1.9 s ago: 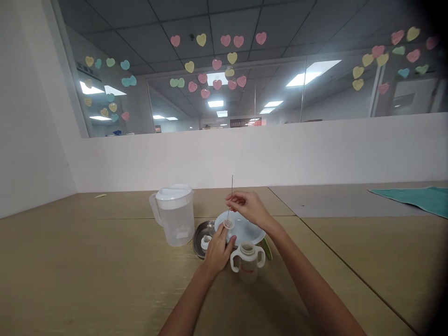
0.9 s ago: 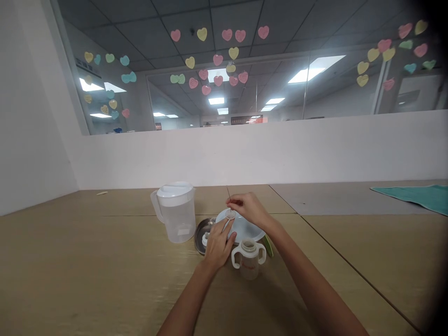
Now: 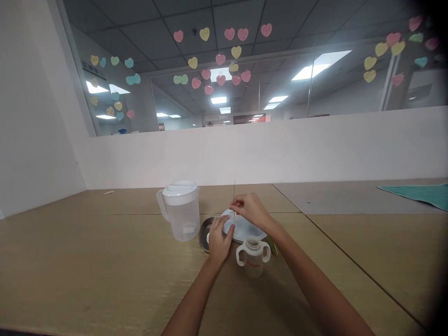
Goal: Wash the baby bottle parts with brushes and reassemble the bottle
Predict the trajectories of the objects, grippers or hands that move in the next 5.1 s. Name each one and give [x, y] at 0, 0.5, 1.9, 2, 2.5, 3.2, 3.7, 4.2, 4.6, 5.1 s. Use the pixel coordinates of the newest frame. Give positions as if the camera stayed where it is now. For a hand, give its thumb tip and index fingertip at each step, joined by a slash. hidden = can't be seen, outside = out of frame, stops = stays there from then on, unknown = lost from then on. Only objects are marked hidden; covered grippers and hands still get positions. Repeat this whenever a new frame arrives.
thin wire straw brush: [234, 198] hidden hidden hidden hidden [244, 186] [249, 212] hidden hidden hidden
clear nipple with straw: [232, 216] [235, 225] [225, 224] [225, 223] [227, 221] [237, 231] [236, 227] [230, 225] [240, 218] [238, 214]
white screw collar ring: [208, 238] [208, 238] [208, 238] [208, 238] [208, 238] [208, 238] [208, 238] [208, 238] [210, 234] [213, 230]
left hand: [233, 225]/[232, 217] [238, 229]/[239, 229] [231, 223]/[234, 223] [230, 222]/[232, 223] [231, 223]/[234, 226] [240, 231]/[243, 233] [237, 230]/[241, 228] [235, 228]/[239, 229] [217, 221]/[220, 220] [214, 229]/[216, 227]
right hand: [231, 207]/[232, 209] [223, 205]/[229, 216] [226, 218]/[235, 229] [225, 219]/[233, 230] [225, 212]/[226, 215] [262, 176]/[257, 176] [263, 204]/[261, 205] [233, 230]/[230, 227] [240, 222]/[239, 221] [239, 215]/[238, 217]

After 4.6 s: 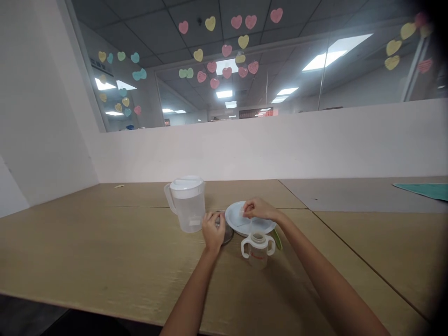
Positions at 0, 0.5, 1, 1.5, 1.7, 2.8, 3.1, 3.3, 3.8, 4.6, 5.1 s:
clear nipple with straw: [244, 212] [243, 208] [247, 202] [244, 207] [248, 219] [239, 215] [242, 214] [246, 216] [250, 217] [244, 213] [242, 214]
white screw collar ring: [217, 226] [218, 223] [220, 226] [221, 211] [226, 213] [241, 213] [243, 211] [247, 213] [252, 213] [246, 210] [243, 211]
left hand: [222, 214]/[225, 214] [219, 222]/[221, 220] [219, 227]/[222, 224] [218, 214]/[218, 207] [224, 216]/[221, 208] [234, 224]/[236, 218] [239, 225]/[245, 220] [242, 227]/[250, 225] [246, 229]/[253, 233] [240, 221]/[241, 211] [237, 217]/[238, 217]
right hand: [244, 215]/[244, 215] [243, 209]/[242, 211] [250, 207]/[249, 211] [249, 214]/[247, 217] [256, 224]/[255, 225] [240, 226]/[232, 212] [245, 224]/[236, 210] [250, 227]/[238, 213] [255, 228]/[243, 213] [249, 224]/[239, 210] [253, 214]/[233, 215]

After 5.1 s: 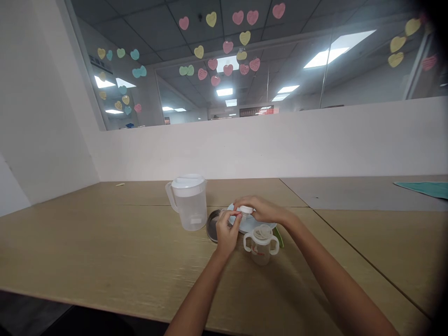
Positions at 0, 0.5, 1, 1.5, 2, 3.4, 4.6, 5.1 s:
clear nipple with straw: [244, 212] [245, 209] [242, 213] [240, 211] [250, 197] [260, 225] stops
white screw collar ring: [245, 209] [248, 207] [244, 209] [241, 208] [257, 199] [260, 230] stops
left hand: [239, 215]/[240, 215] [230, 213]/[235, 219] [238, 214]/[240, 213] [235, 213]/[239, 216] [238, 214]/[240, 219] [271, 253]/[258, 225] [271, 252]/[260, 225] [270, 252]/[256, 224]
right hand: [255, 212]/[235, 213] [251, 217]/[242, 206] [247, 213]/[233, 214] [246, 211]/[233, 212] [251, 200]/[255, 201] [255, 220]/[255, 223] [253, 223]/[246, 208] [251, 229]/[248, 215]

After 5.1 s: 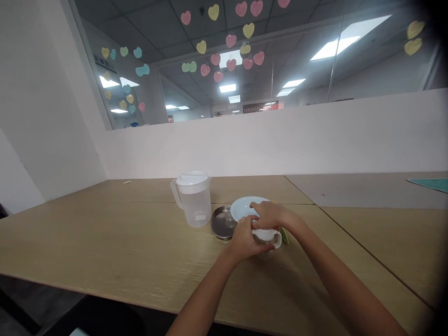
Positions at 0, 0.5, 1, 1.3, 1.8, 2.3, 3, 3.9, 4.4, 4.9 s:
clear dome bottle cap: [228, 215] [228, 216] [227, 216] [227, 217] [234, 205] [239, 202] [242, 213] [261, 221] stops
left hand: [274, 248]/[260, 220] [241, 216]/[240, 206] [226, 228]/[230, 208] [226, 221]/[226, 213] [236, 215]/[231, 206] [241, 220]/[229, 210] [243, 223]/[235, 212] [272, 243]/[255, 211] [273, 243]/[256, 213] [269, 242]/[256, 214]
right hand: [255, 226]/[252, 212] [251, 227]/[253, 210] [251, 217]/[252, 206] [249, 211]/[253, 206] [246, 213]/[238, 197] [244, 214]/[234, 194] [249, 219]/[235, 207] [267, 234]/[258, 217] [268, 234]/[257, 217] [261, 224]/[256, 209]

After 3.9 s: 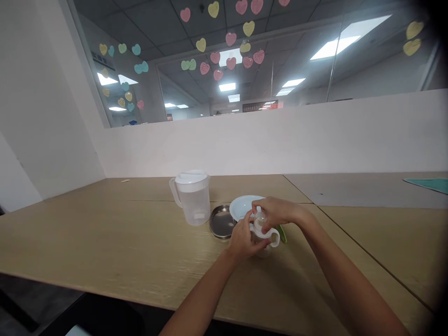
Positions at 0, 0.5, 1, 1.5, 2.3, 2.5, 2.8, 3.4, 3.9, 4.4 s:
clear dome bottle cap: [260, 219] [260, 220] [261, 219] [263, 219] [262, 220] [265, 216] [266, 198] [259, 211] hidden hidden
left hand: [270, 242]/[254, 210] [271, 242]/[255, 212] [268, 240]/[255, 213] [266, 239]/[258, 224] [271, 241]/[261, 227] [272, 243]/[263, 225] [271, 242]/[262, 226] [271, 243]/[260, 226] [271, 243]/[260, 222] [271, 245]/[260, 217]
right hand: [266, 232]/[257, 216] [266, 233]/[256, 216] [260, 223]/[255, 208] [263, 225]/[262, 213] [259, 225]/[260, 216] [260, 222]/[261, 216] [264, 204]/[261, 199] [260, 217]/[260, 216] [259, 233]/[262, 223] [259, 220]/[262, 216]

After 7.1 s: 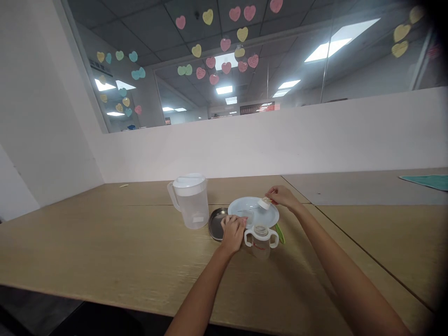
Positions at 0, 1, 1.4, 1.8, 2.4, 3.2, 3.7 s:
clear nipple with straw: [267, 200] [238, 209] [239, 212] [258, 201] [250, 211] stops
white screw collar ring: [264, 203] [235, 214] [237, 216] [239, 216] hidden hidden hidden
clear plastic pitcher with lid: [193, 201] [193, 201] [193, 201] [193, 201] [193, 201] [208, 192] [214, 193]
left hand: [244, 219]/[249, 218] [244, 217]/[236, 205] [244, 219]/[238, 209] [245, 219]/[236, 208] [224, 209]/[212, 200] [213, 207]/[196, 194] [218, 209]/[204, 195]
right hand: [266, 195]/[268, 196] [234, 210]/[237, 209] [238, 210]/[238, 212] [257, 202]/[260, 203] [261, 202]/[264, 208] [257, 231]/[252, 224] [255, 232]/[253, 223]

